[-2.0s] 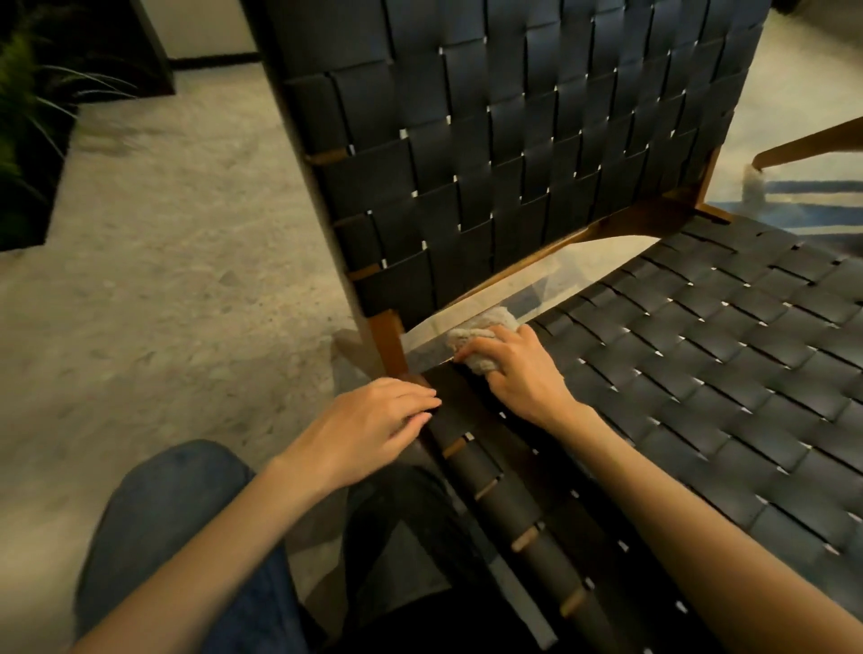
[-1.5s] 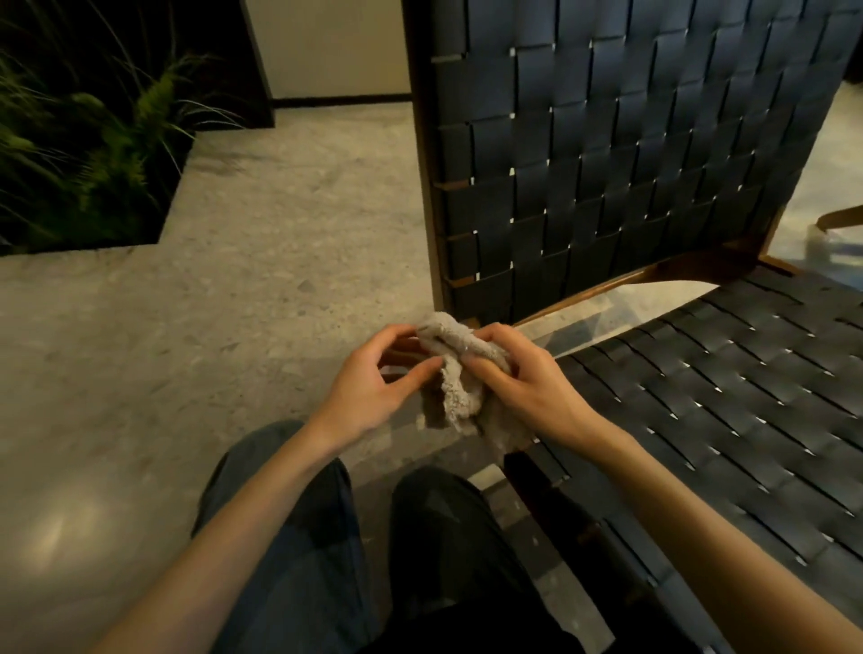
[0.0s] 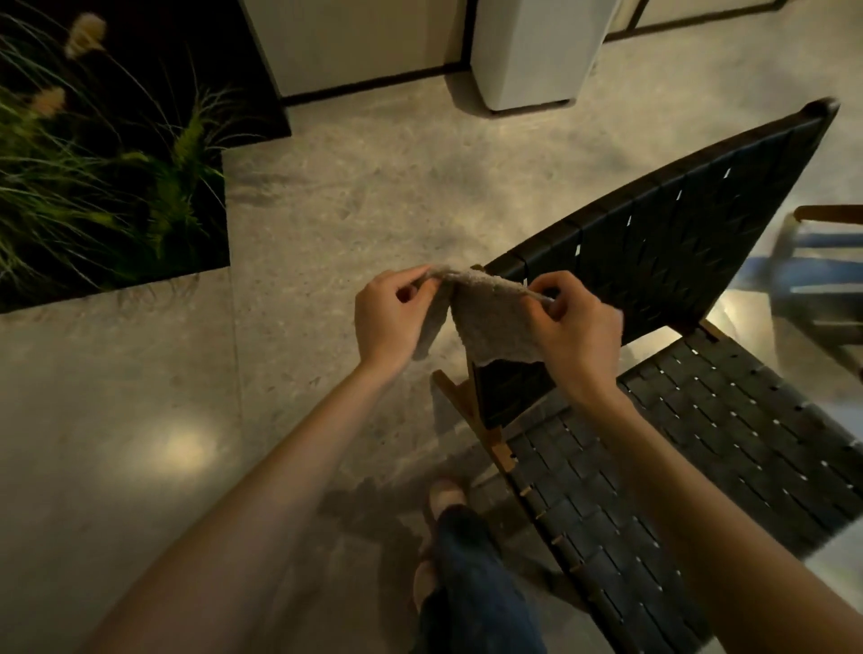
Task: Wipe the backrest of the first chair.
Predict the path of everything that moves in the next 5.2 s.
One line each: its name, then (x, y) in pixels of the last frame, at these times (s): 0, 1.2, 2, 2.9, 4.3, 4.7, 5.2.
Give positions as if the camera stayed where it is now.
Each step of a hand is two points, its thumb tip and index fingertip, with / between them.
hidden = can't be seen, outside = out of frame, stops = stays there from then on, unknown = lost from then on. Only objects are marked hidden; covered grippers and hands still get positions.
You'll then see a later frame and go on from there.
gray cleaning cloth: (491, 310) (483, 299) (474, 336) (480, 423) (565, 550) (629, 637) (620, 622)
left hand: (434, 275)/(426, 260) (456, 301)/(467, 287) (460, 324)/(469, 314) (473, 409)/(477, 400) (557, 564)/(589, 563) outside (597, 626)/(634, 650)
right hand: (528, 295)/(531, 282) (474, 305)/(491, 287) (482, 337)/(493, 327) (485, 431)/(493, 426) (577, 601)/(592, 601) outside outside

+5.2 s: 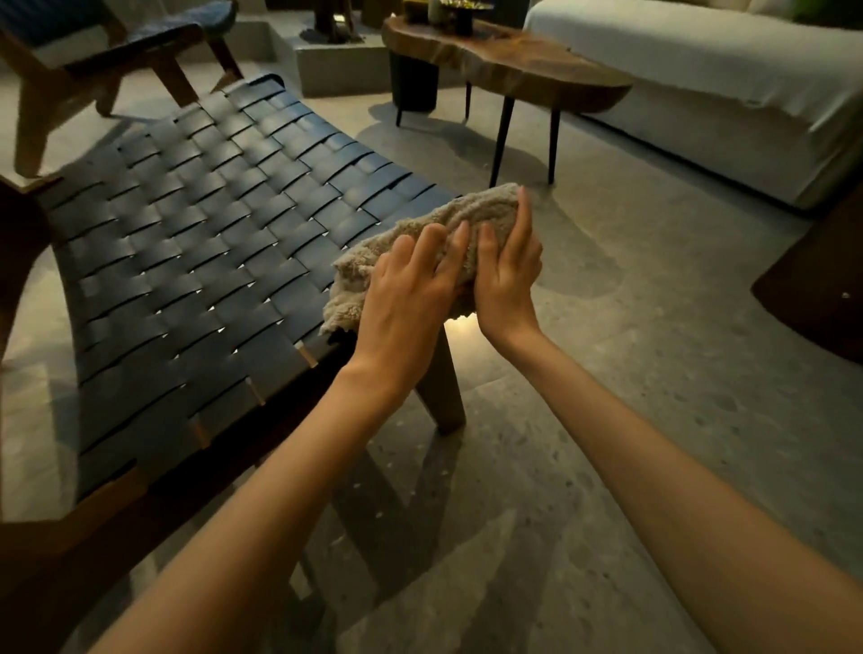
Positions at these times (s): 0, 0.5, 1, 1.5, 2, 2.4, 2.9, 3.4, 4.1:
gray cleaning cloth: (426, 253) (415, 270) (439, 265) (465, 277) (414, 287) (399, 379) (423, 358) (428, 391) (430, 397)
left hand: (445, 292)/(454, 222) (402, 325)/(428, 253) (442, 304)/(475, 246) (459, 310)/(496, 255) (407, 329)/(447, 268) (366, 432)/(395, 374) (415, 377)/(396, 367) (426, 402)/(394, 385) (434, 403)/(418, 394)
right hand: (486, 224)/(519, 191) (463, 249)/(523, 212) (512, 263)/(505, 247) (553, 272)/(563, 259) (468, 276)/(491, 246) (452, 351)/(470, 318) (442, 329)/(450, 307) (460, 392)/(451, 376) (458, 391)/(450, 369)

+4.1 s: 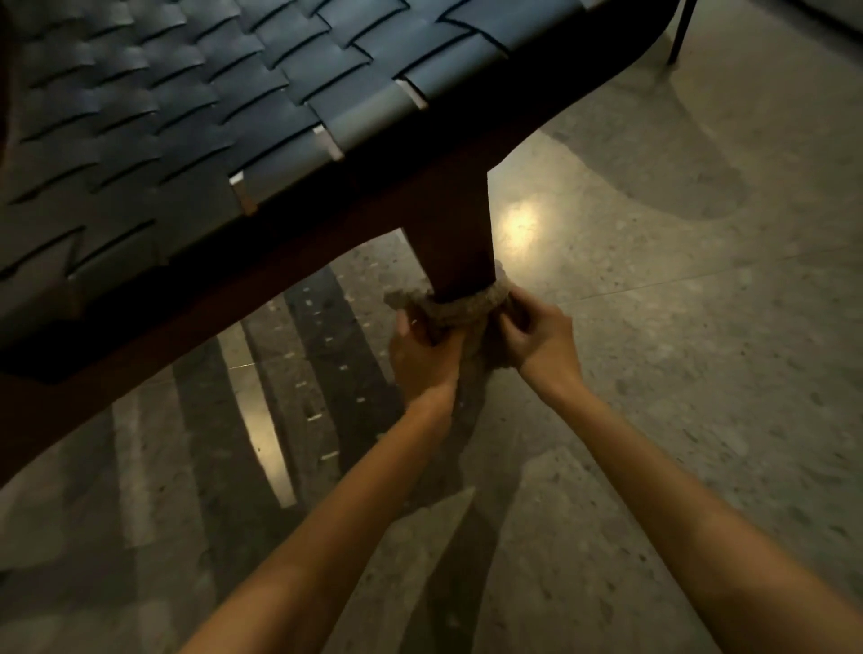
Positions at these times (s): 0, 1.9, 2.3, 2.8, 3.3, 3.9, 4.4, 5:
gray cleaning cloth: (458, 310) outside outside outside outside outside outside outside
left hand: (461, 318)/(442, 303) outside outside outside outside outside outside outside
right hand: (497, 308)/(490, 278) outside outside outside/(14, 473) outside outside outside outside

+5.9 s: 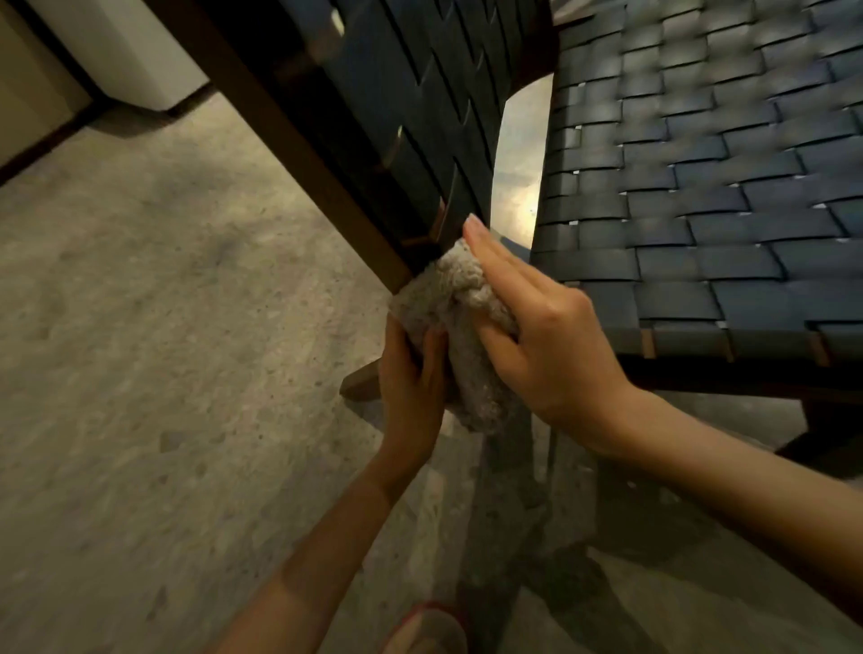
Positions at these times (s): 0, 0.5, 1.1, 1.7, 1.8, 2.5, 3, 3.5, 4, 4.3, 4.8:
gray cleaning cloth: (458, 321) (479, 198) hidden hidden hidden hidden hidden (417, 32) hidden outside outside
left hand: (441, 320)/(431, 294) (408, 300)/(387, 241) unknown
right hand: (473, 302)/(476, 218) (567, 189)/(660, 40) unknown

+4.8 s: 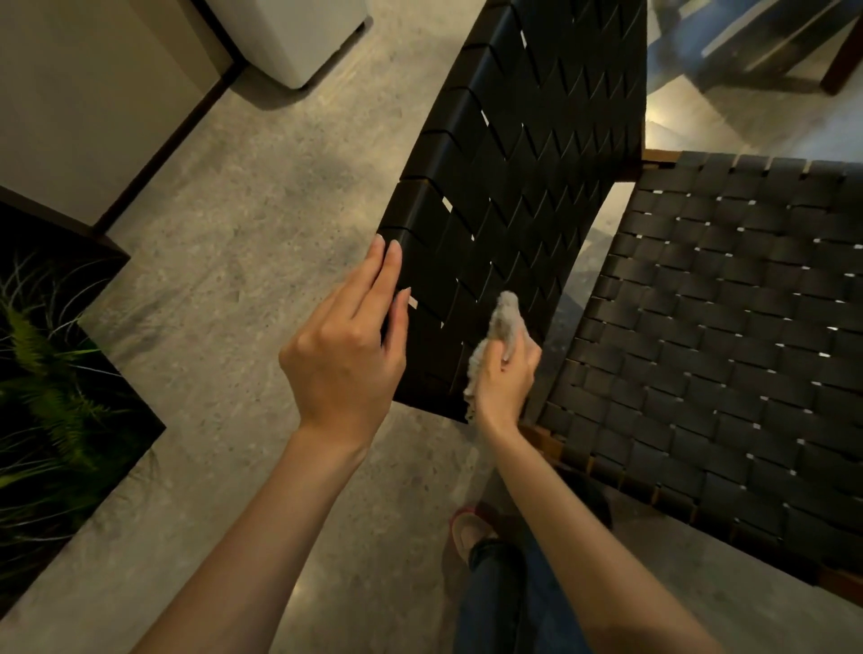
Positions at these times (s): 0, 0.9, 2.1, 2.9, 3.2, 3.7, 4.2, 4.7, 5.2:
gray cleaning cloth: (495, 344) (540, 326) (555, 267) (532, 105) (568, 234) (548, 253) (532, 306) (522, 349) (522, 353)
left hand: (400, 289)/(391, 253) (444, 223)/(441, 151) (478, 133)/(482, 67) (489, 124)/(499, 53) (515, 172)/(534, 116) (517, 233)/(541, 172) (491, 347)/(508, 285) (480, 405)/(487, 365) (477, 396)/(474, 373)
right hand: (497, 338)/(516, 310) (536, 328)/(549, 311) (559, 263)/(571, 249) (519, 115)/(541, 81) (571, 224)/(581, 212) (550, 246)/(562, 222) (528, 299)/(538, 261) (518, 356)/(520, 320) (510, 372)/(513, 345)

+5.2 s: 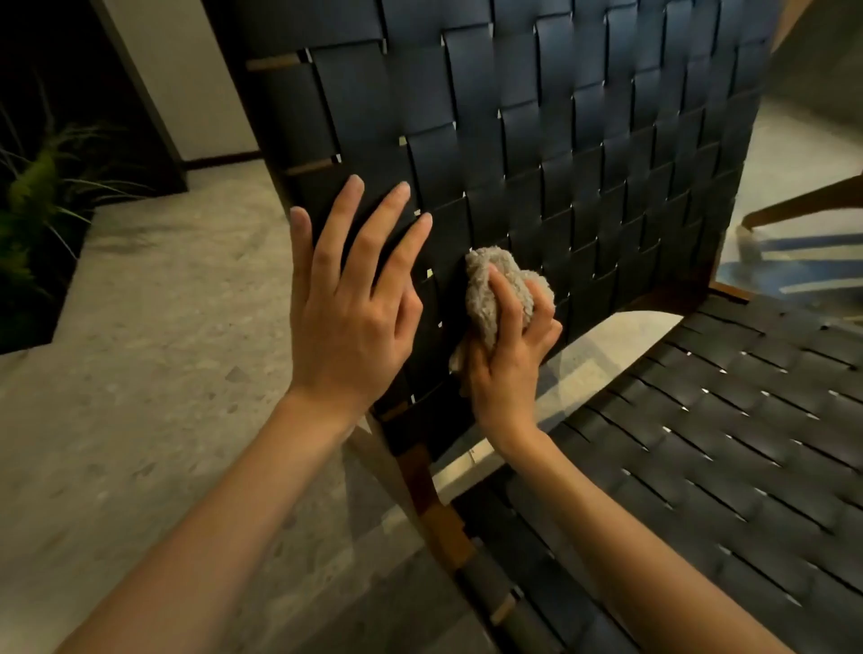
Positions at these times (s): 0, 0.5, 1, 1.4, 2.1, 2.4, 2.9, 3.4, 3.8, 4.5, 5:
gray cleaning cloth: (496, 297) (580, 282) (549, 246) (485, 244) (541, 144) (612, 47) outside outside outside (285, 217) (197, 151)
left hand: (395, 258)/(412, 200) (390, 271)/(412, 221) (389, 286)/(413, 218) (430, 229)/(445, 144) (523, 143)/(520, 38) (509, 114)/outside (470, 103)/outside (332, 174)/(250, 13) (209, 233)/(126, 106) (200, 162)/(203, 144) (55, 50)/(87, 46)
right hand: (466, 325)/(489, 270) (558, 306)/(585, 253) (531, 262)/(561, 208) (465, 272)/(473, 202) (530, 158)/(535, 95) (605, 50)/outside outside outside outside (260, 173)/(222, 119) outside

